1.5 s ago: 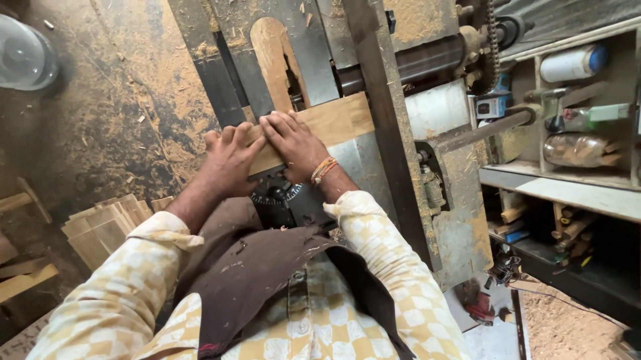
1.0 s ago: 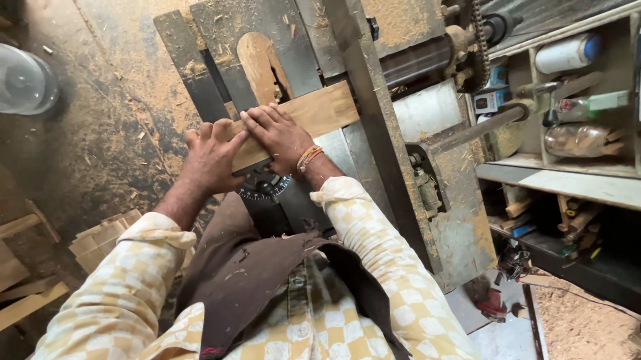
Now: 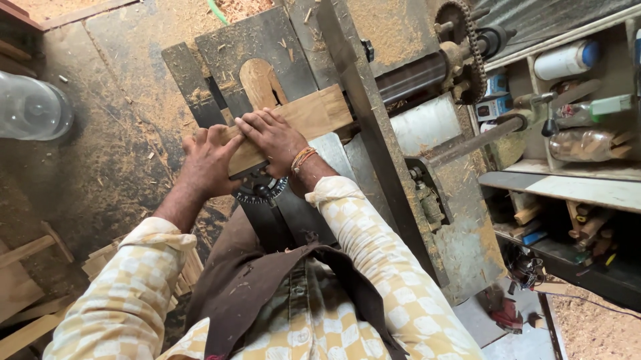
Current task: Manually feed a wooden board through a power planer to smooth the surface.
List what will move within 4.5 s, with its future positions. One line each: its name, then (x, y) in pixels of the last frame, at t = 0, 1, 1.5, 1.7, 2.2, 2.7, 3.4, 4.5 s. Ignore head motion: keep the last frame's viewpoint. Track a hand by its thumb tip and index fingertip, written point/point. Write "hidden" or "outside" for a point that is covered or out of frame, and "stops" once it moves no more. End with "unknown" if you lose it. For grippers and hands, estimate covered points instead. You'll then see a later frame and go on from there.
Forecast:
wooden board: (276, 127) (273, 123) (272, 121) (271, 117) (288, 161) (284, 157) (281, 142) (277, 143)
black miter gauge: (257, 184) (255, 180) (258, 181) (256, 177) (274, 215) (266, 209) (265, 196) (257, 204)
left hand: (245, 184)/(241, 136) (238, 181)/(238, 132) (237, 180)/(238, 131) (238, 177)/(235, 127) (259, 214)/(254, 171) (253, 204)/(251, 170) (247, 193)/(246, 155) (246, 196)/(233, 147)
right hand: (264, 166)/(237, 116) (262, 164)/(233, 112) (263, 163)/(232, 112) (256, 164)/(231, 111) (277, 193)/(251, 151) (273, 175)/(247, 140) (269, 160)/(242, 121) (241, 192)/(226, 135)

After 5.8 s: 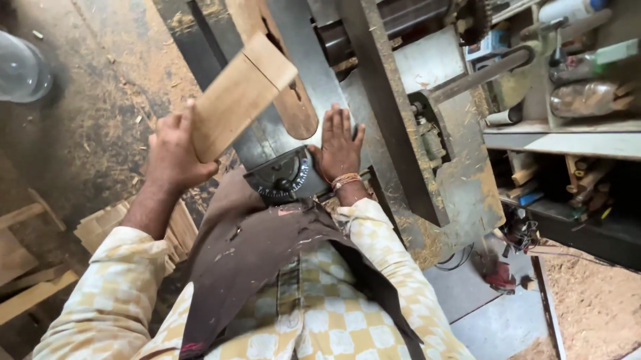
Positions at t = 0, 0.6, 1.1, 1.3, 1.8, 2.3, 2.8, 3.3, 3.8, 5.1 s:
wooden board: (230, 105) (243, 152) (280, 133) (274, 113) (270, 78) (265, 71) (264, 70) (259, 51) (256, 44) (272, 98)
black miter gauge: (280, 177) (280, 177) (268, 197) (259, 175) (251, 141) (245, 131) (247, 131) (241, 117) (240, 112) (261, 149)
left hand: (212, 164)/(184, 99) (240, 193)/(225, 135) (246, 185)/(235, 125) (244, 167)/(231, 107) (230, 142)/(226, 74) (224, 129)/(219, 59) (228, 129)/(222, 66) (217, 110)/(210, 43) (217, 108)/(208, 39) (249, 155)/(235, 99)
right hand: (307, 146)/(330, 112) (380, 254)/(404, 243) (267, 173)/(250, 122) (272, 165)/(237, 108) (259, 131)/(229, 67) (255, 120)/(222, 55) (255, 124)/(225, 54) (249, 107)/(217, 38) (249, 100)/(213, 34) (271, 130)/(250, 83)

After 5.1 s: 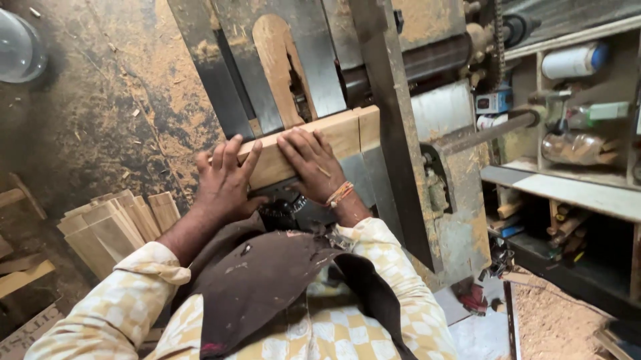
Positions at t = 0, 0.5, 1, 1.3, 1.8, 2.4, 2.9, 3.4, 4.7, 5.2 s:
wooden board: (295, 150) (302, 134) (296, 123) (296, 119) (295, 112) (291, 104) (289, 98) (289, 90) (301, 208) (302, 194)
black miter gauge: (280, 203) (284, 184) (276, 164) (276, 157) (276, 153) (270, 152) (267, 152) (264, 151) (287, 264) (286, 249)
left hand: (264, 200)/(259, 147) (264, 189)/(257, 129) (261, 173)/(255, 121) (258, 169)/(253, 116) (258, 166)/(253, 109) (251, 160)/(247, 96) (248, 157)/(243, 93) (245, 148)/(236, 82) (259, 248)/(240, 201) (270, 241)/(259, 186)
right hand: (290, 180)/(278, 137) (293, 165)/(267, 118) (286, 147)/(264, 104) (284, 139)/(263, 98) (280, 134)/(260, 87) (277, 137)/(256, 80) (276, 138)/(253, 80) (267, 133)/(246, 72) (303, 232)/(294, 226) (291, 230)/(277, 186)

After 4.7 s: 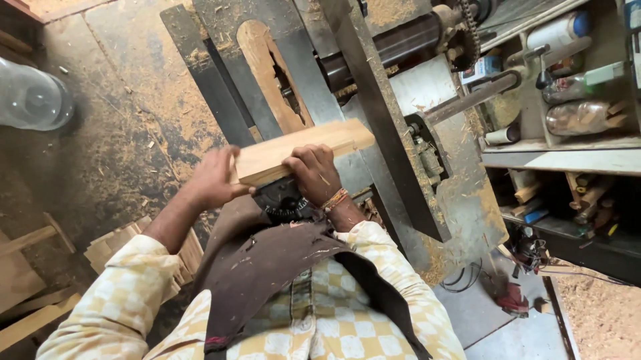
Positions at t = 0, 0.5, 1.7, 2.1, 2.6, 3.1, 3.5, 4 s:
wooden board: (292, 152) (293, 143) (295, 148) (292, 141) (283, 98) (278, 83) (276, 73) (276, 78)
black miter gauge: (283, 200) (284, 197) (281, 202) (276, 192) (269, 151) (262, 139) (261, 127) (262, 132)
left hand: (258, 194)/(239, 158) (269, 193)/(255, 139) (265, 184)/(263, 167) (265, 177)/(261, 162) (251, 151)/(245, 97) (242, 135)/(237, 80) (244, 122)/(235, 66) (246, 130)/(237, 78)
right hand: (295, 170)/(286, 160) (288, 181)/(269, 131) (283, 179)/(273, 150) (281, 167)/(273, 144) (272, 145)/(251, 83) (267, 132)/(244, 67) (263, 120)/(243, 54) (264, 124)/(243, 63)

